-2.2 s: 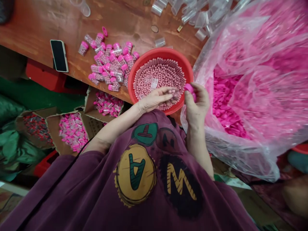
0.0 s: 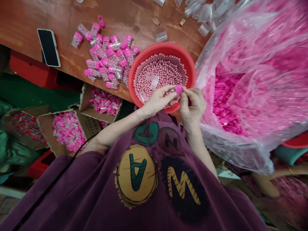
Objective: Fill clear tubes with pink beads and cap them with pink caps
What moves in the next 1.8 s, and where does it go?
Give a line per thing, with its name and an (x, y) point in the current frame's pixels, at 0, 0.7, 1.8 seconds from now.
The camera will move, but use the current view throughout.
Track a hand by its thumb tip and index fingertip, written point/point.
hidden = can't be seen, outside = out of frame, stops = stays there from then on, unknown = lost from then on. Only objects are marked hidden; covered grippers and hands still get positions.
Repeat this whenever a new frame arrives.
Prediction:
left hand: (178, 92)/(182, 89) (183, 96)/(183, 96) (177, 90)/(178, 93)

